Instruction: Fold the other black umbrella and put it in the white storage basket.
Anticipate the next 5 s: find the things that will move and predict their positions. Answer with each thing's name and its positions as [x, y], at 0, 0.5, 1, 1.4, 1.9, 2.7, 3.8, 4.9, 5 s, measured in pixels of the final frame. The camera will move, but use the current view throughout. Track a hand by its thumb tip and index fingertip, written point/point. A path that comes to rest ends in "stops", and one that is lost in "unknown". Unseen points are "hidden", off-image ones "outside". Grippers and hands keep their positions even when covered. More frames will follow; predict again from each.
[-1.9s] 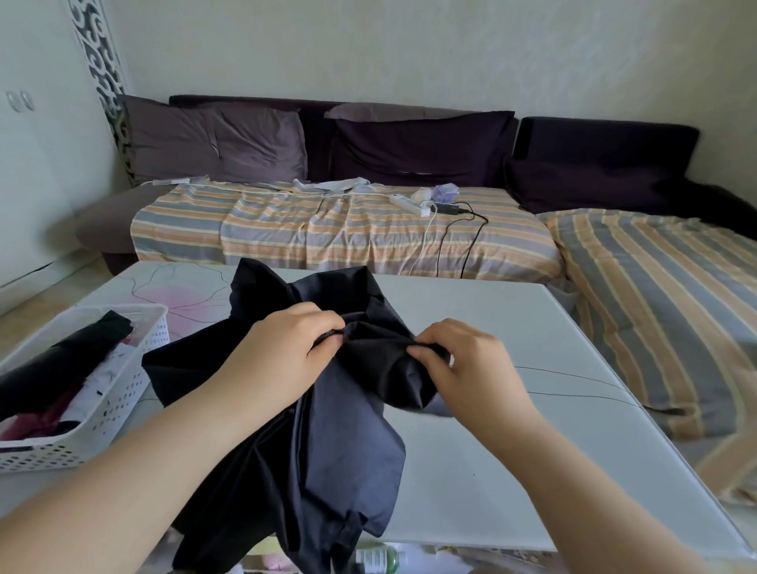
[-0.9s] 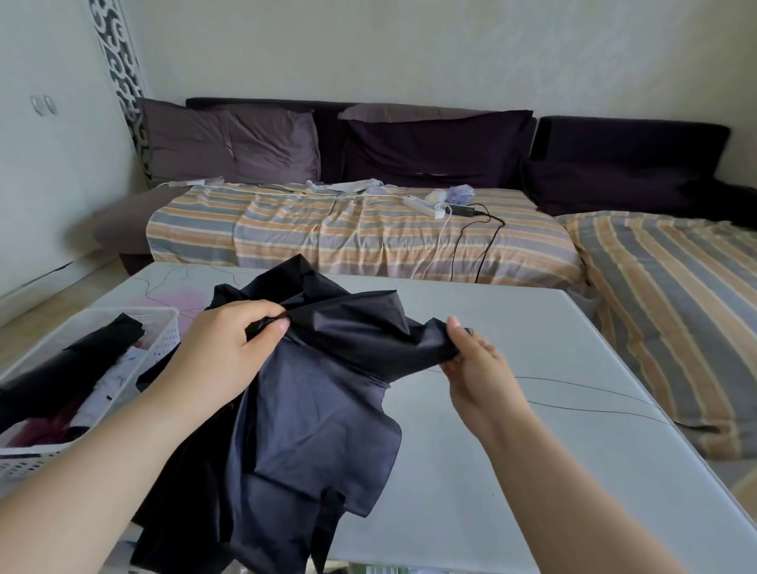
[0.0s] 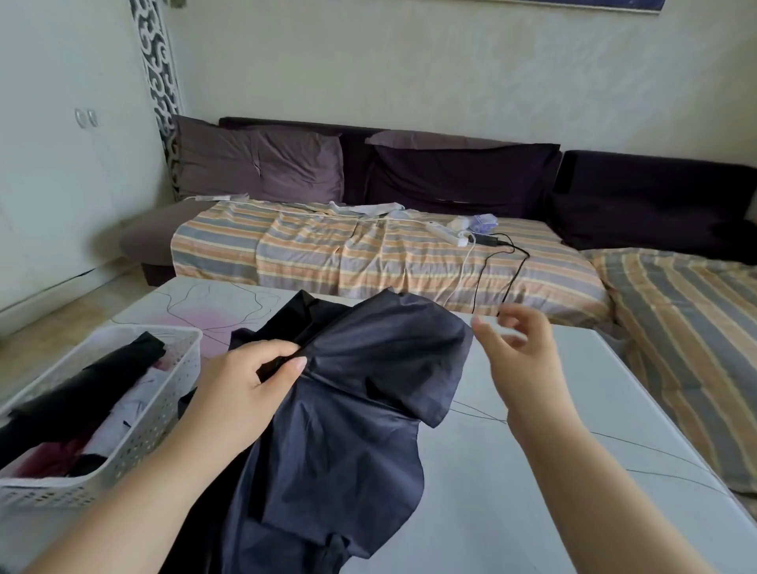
black folding umbrella: [325, 414] [329, 428] [339, 439] [336, 440] [344, 436] [351, 445] [328, 460] [370, 448] [386, 456]
left hand: [301, 358]/[303, 347] [315, 372]/[315, 353] [322, 382]/[328, 370] [348, 389]/[347, 374] [338, 383]/[344, 375] [356, 388]/[362, 376] [326, 384]/[343, 385] [383, 450]/[398, 409] [393, 465]/[409, 427]
right hand: [473, 313]/[492, 309] [386, 297]/[402, 316] [420, 388]/[432, 366] [430, 316]/[431, 328] [435, 312]/[455, 302] [399, 405]/[384, 386] [406, 503]/[428, 499] [413, 444]/[413, 371] [411, 451]/[410, 338]

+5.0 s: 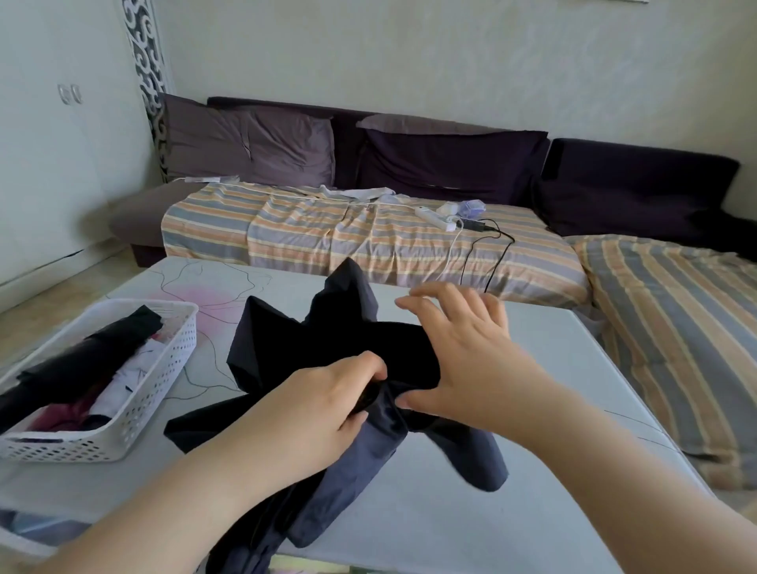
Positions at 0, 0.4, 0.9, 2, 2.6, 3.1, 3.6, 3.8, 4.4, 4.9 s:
black folding umbrella: [369, 400] [370, 405] [366, 415] [363, 407] [363, 407] [367, 386] [369, 419] [385, 410] [382, 420] [381, 414]
left hand: [375, 407]/[388, 373] [369, 420]/[397, 357] [371, 384]/[391, 358] [361, 374]/[395, 351] [351, 380]/[389, 358] [383, 394]/[382, 368] [382, 432]/[396, 396] [386, 430]/[395, 360] [388, 407]/[398, 378] [383, 389]/[393, 359]
right hand: [391, 397]/[392, 302] [403, 392]/[387, 369] [473, 392]/[448, 354] [482, 367]/[504, 369] [407, 487]/[442, 500] [283, 469]/[272, 449] [404, 319]/[395, 305] [409, 353]/[400, 350] [503, 405]/[476, 394] [530, 367]/[506, 362]

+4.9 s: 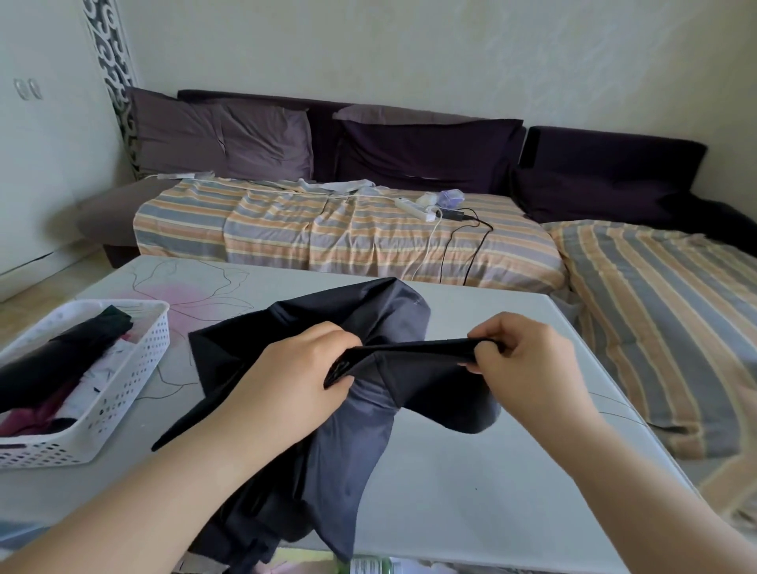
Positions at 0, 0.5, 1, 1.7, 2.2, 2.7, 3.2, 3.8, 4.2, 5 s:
black folding umbrella: [345, 400] [335, 396] [334, 395] [322, 388] [310, 394] [314, 328] [338, 374] [366, 362] [371, 376] [376, 392]
left hand: [347, 376]/[357, 346] [341, 382]/[351, 345] [330, 376]/[333, 351] [316, 362]/[334, 343] [316, 375]/[324, 335] [331, 404]/[358, 356] [305, 323]/[305, 320] [369, 401]/[383, 361] [361, 372]/[378, 355] [358, 384]/[381, 369]
right hand: [489, 348]/[466, 344] [454, 366]/[458, 377] [462, 384]/[467, 387] [273, 473]/[283, 473] [349, 390]/[361, 346] [323, 402]/[334, 365] [341, 405]/[369, 360] [355, 403]/[383, 352] [355, 401]/[384, 352] [359, 392]/[378, 359]

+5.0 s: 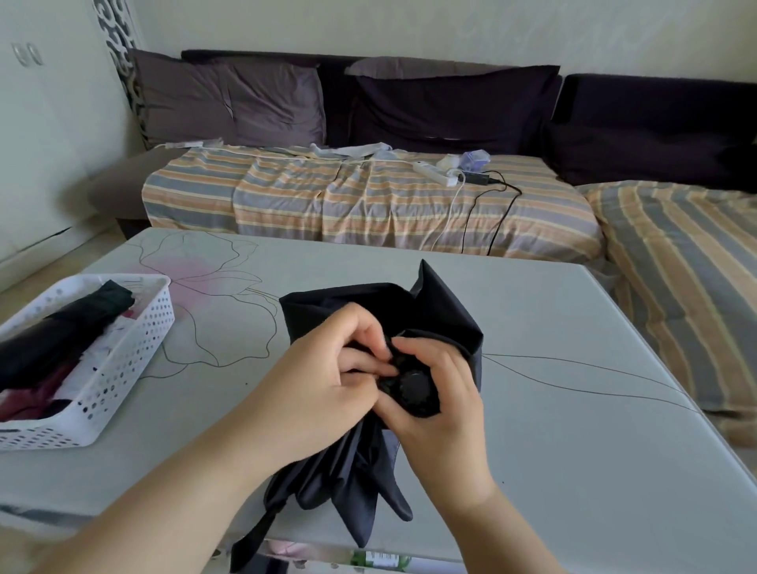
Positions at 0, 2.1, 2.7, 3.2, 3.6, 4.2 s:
black folding umbrella: [388, 385] [385, 339] [390, 383] [369, 381] [346, 355] [392, 343]
left hand: [367, 374]/[394, 359] [436, 427]/[400, 336] [325, 393]/[301, 440] [360, 380]/[377, 408] [332, 368]/[347, 431] [378, 396]/[389, 425]
right hand: [368, 384]/[391, 344] [489, 268]/[476, 285] [470, 291]/[459, 308] [424, 283]/[419, 297] [376, 325]/[396, 351] [404, 330]/[408, 342]

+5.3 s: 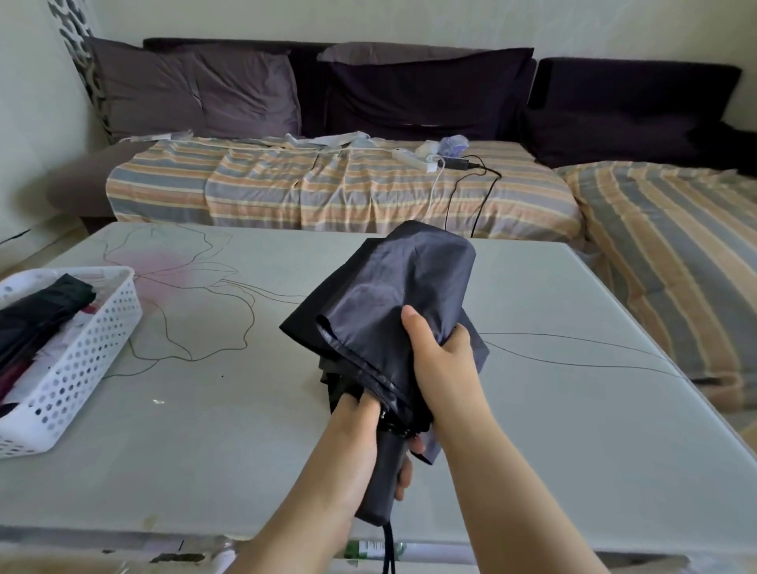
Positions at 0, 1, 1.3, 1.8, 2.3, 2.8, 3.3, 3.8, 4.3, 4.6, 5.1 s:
black folding umbrella: [388, 337] [372, 321] [393, 308] [395, 323] [360, 330] [380, 364] [380, 375] [359, 370] [369, 391] [370, 399] [362, 384]
left hand: [374, 379]/[404, 412] [357, 357]/[400, 406] [385, 379]/[386, 414] [352, 369]/[380, 384] [377, 367]/[383, 401] [352, 389]/[334, 445] [351, 387]/[336, 442] [328, 381]/[303, 448] [326, 402]/[284, 455] [355, 446]/[311, 468] [324, 393]/[285, 448]
right hand: [407, 303]/[422, 318] [358, 333]/[439, 258] [386, 316]/[476, 270] [389, 322]/[430, 283] [361, 316]/[419, 270] [446, 325]/[447, 304] [451, 299]/[459, 321] [440, 312]/[452, 288] [416, 340]/[429, 362] [408, 337]/[437, 363] [341, 379]/[335, 378]

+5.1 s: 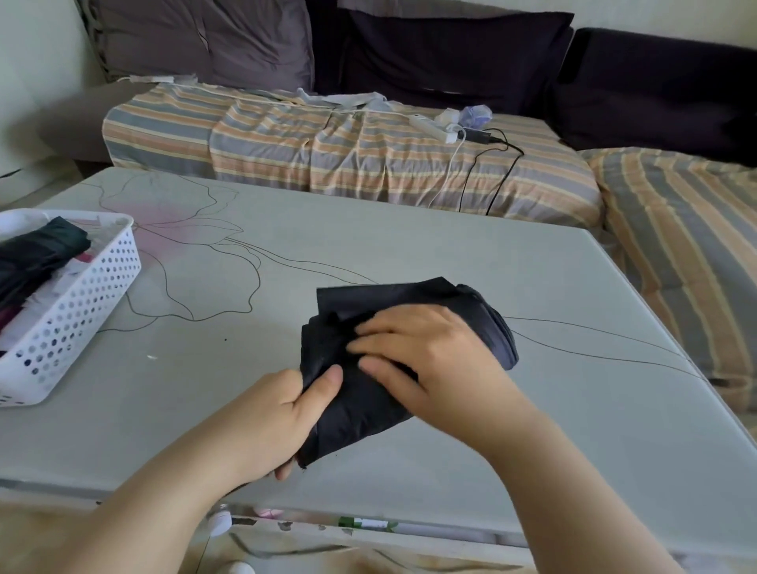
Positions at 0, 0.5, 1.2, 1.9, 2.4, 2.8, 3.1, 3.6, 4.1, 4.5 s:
black folding umbrella: [384, 361] [379, 373] [386, 354] [396, 370] [389, 368] [382, 364] [391, 372] [391, 359] [396, 381] [378, 378]
left hand: [342, 368]/[298, 422] [327, 375]/[271, 413] [334, 370]/[277, 413] [336, 392]/[274, 411] [325, 388]/[265, 414] [327, 379]/[259, 406] [329, 394]/[267, 413] [335, 380]/[287, 420] [341, 392]/[277, 419] [339, 371]/[284, 419]
right hand: [363, 354]/[354, 352] [464, 342]/[453, 340] [471, 310]/[480, 326] [476, 319]/[492, 344] [491, 307]/[487, 327] [515, 290]/[507, 304] [471, 314]/[476, 335] [486, 274]/[490, 307] [445, 312]/[472, 335] [381, 338]/[374, 350]

